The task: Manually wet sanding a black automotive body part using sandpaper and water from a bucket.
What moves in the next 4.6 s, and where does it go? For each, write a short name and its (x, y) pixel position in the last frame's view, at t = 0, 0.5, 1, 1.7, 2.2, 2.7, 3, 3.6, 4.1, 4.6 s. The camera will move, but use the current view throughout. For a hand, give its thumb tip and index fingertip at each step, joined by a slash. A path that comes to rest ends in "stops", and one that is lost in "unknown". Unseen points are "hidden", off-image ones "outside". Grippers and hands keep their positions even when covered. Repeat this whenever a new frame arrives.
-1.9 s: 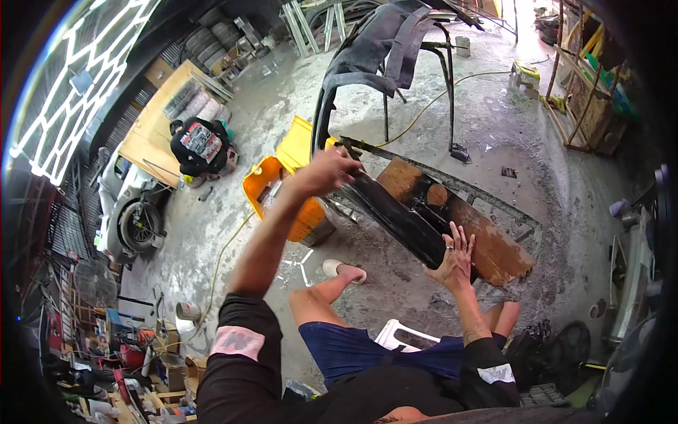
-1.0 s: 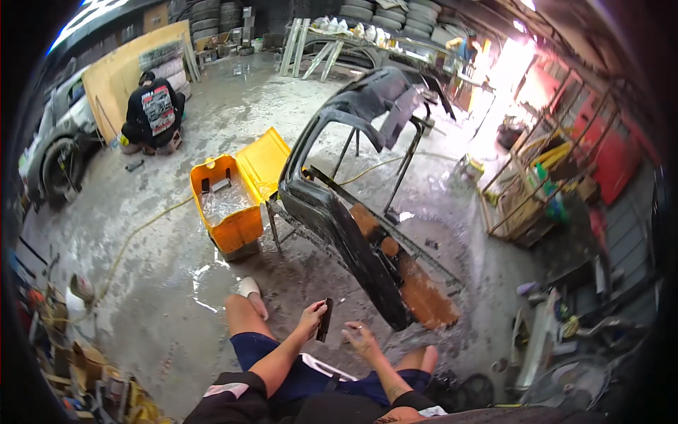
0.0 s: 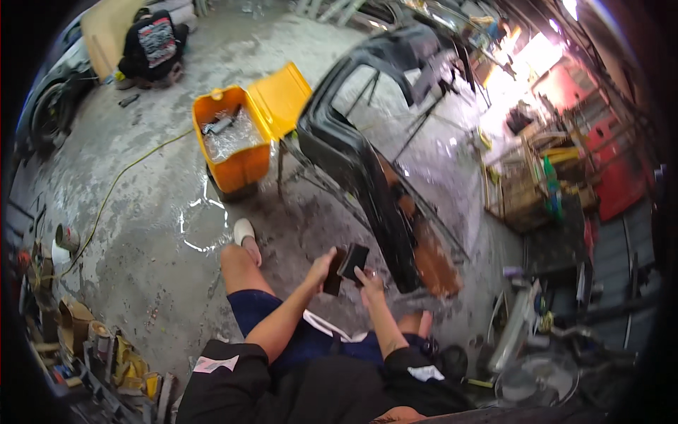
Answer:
dark rectangular sanding block: (335, 271) (340, 280) (334, 271) (337, 291) (339, 289) (342, 296) (340, 278) (346, 275) (343, 293) (345, 291)
black sandpaper sheet: (355, 262) (354, 274) (352, 283) (354, 283) (355, 283) (356, 286) (364, 290) (363, 289) (356, 284) (355, 284)
left hand: (334, 249)/(344, 260) (348, 258)/(347, 256) (341, 252)/(340, 249) (358, 279)/(358, 266) (351, 263)/(359, 265) (357, 271)/(364, 277) (356, 269)/(354, 265) (349, 258)/(359, 256) (356, 269)/(363, 276) (354, 267)/(360, 277)
right hand: (354, 270)/(359, 267) (360, 279)/(364, 276) (360, 286)/(362, 280) (368, 284)/(369, 282) (372, 284)/(372, 285) (371, 283)/(371, 286) (381, 287)/(381, 289) (380, 286)/(380, 287) (371, 280)/(371, 281) (370, 280)/(369, 284)

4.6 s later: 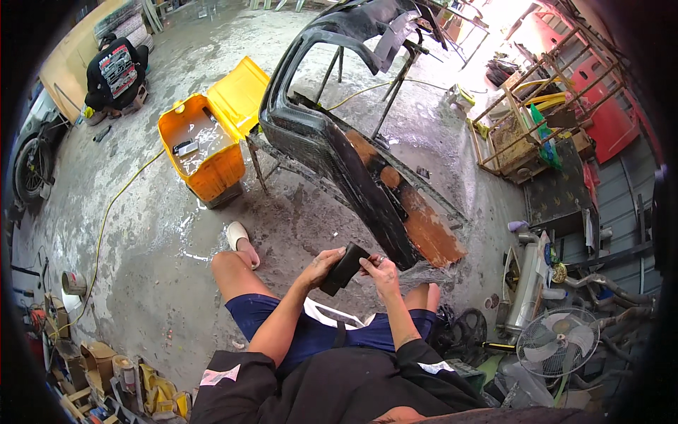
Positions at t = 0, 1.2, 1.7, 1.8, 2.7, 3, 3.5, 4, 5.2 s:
left hand: (342, 249)/(351, 258) (316, 126)/(314, 102) (330, 165)/(333, 143) (326, 149)/(330, 126) (332, 170)/(340, 149) (335, 177)/(344, 158) (323, 134)/(329, 111) (328, 153)/(335, 132) (331, 173)/(337, 151)
right hand: (361, 259)/(362, 263) (330, 194)/(351, 171) (330, 195)/(352, 177) (330, 194)/(352, 176) (329, 194)/(349, 178) (329, 196)/(349, 177) (324, 195)/(345, 174) (329, 195)/(351, 178) (325, 195)/(347, 173)

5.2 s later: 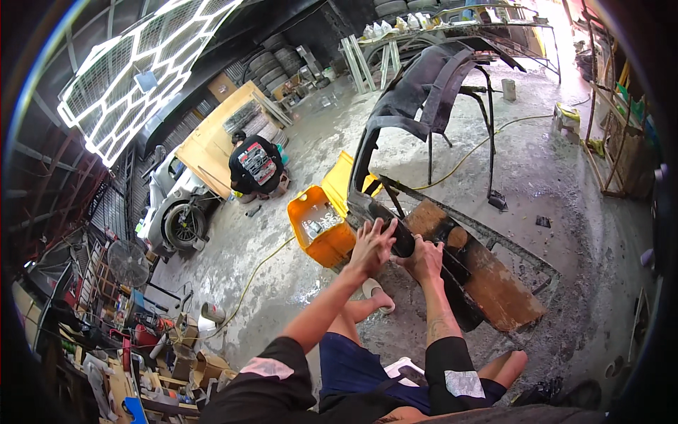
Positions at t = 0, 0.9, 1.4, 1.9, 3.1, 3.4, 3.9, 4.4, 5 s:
left hand: (389, 240)/(391, 221) (315, 212)/(314, 210) (337, 227)/(339, 230) (365, 212)/(376, 198) (370, 211)/(367, 197) (345, 209)/(340, 202) (357, 232)/(365, 197) (372, 245)/(387, 214) (374, 220)/(368, 201)
right hand: (392, 260)/(415, 239) (391, 261)/(416, 243) (399, 267)/(421, 253) (392, 259)/(422, 242) (393, 254)/(418, 241) (390, 253)/(414, 241) (395, 254)/(423, 241) stops

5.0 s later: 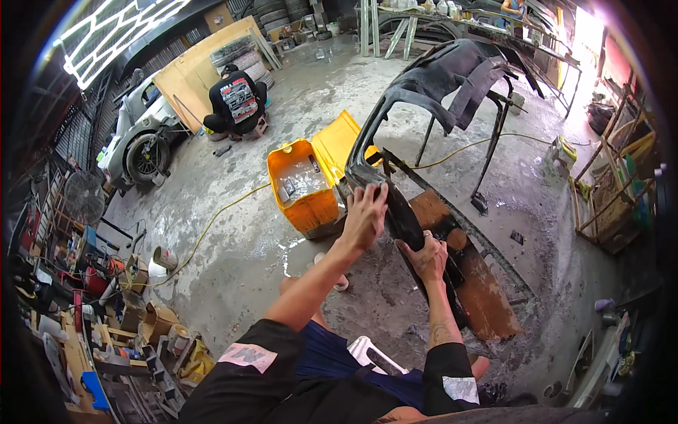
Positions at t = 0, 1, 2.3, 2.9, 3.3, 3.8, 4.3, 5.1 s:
dark rectangular sanding block: hidden hidden (351, 230) (354, 196) (356, 171) hidden hidden hidden
black sandpaper sheet: hidden hidden (350, 225) (354, 192) (357, 168) hidden hidden hidden
left hand: (383, 201)/(383, 180) (385, 195)/(378, 174) (347, 211)/(342, 206) (384, 191)/(380, 170) (363, 173)/(354, 160) (379, 193)/(369, 171) (387, 206)/(380, 183) (393, 202)/(389, 180)

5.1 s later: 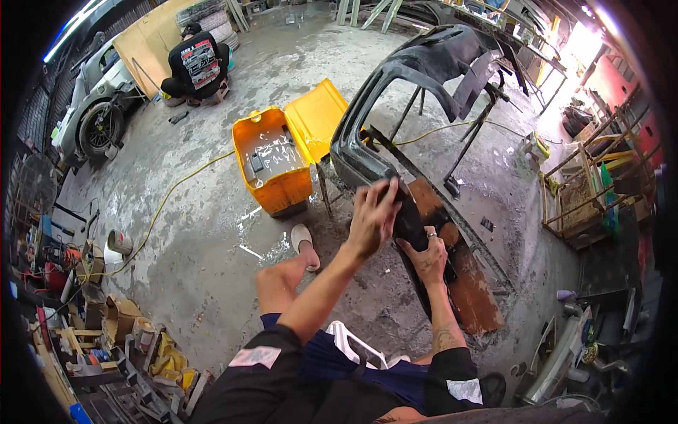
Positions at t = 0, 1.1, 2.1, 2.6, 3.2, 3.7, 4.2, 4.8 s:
left hand: (396, 196)/(396, 173) (280, 161)/(277, 161) (395, 227)/(402, 202) (401, 195)/(410, 170) (403, 224)/(410, 199) (407, 193)/(410, 171) (373, 142)/(365, 129) (358, 249)/(351, 239)
right hand: (398, 241)/(425, 228) (406, 254)/(430, 245) (394, 241)/(420, 228) (392, 237)/(417, 224) (393, 240)/(416, 227) (395, 239)/(421, 226) (390, 239)/(419, 226) (408, 225)/(425, 217)

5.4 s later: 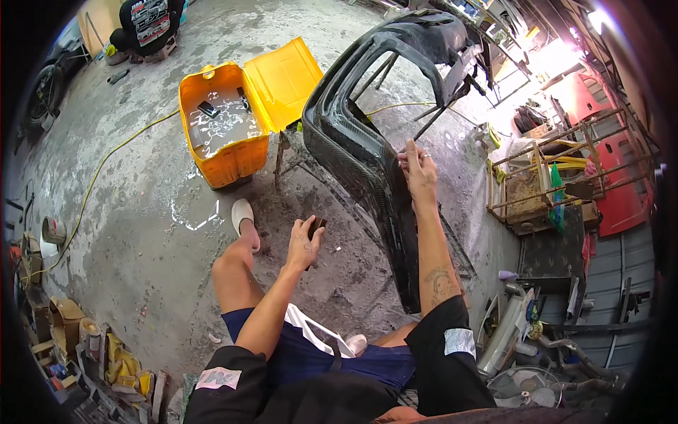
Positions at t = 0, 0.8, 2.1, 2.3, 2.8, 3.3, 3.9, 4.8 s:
dark rectangular sanding block: (315, 240) (300, 250) (300, 251) (301, 249) (302, 250) (297, 249) (305, 249) hidden
black sandpaper sheet: (317, 229) (304, 240) (304, 241) (305, 239) (306, 241) (300, 241) (308, 240) hidden
left hand: (321, 229)/(312, 217) (310, 238)/(302, 226) (309, 238)/(301, 226) (311, 237)/(302, 225) (309, 238)/(301, 227) (310, 236)/(303, 226) (313, 239)/(305, 228) (218, 129)/(215, 127)
right hand: (405, 146)/(405, 155) outside outside outside outside outside (382, 350)/(395, 323) (378, 254)/(403, 227)

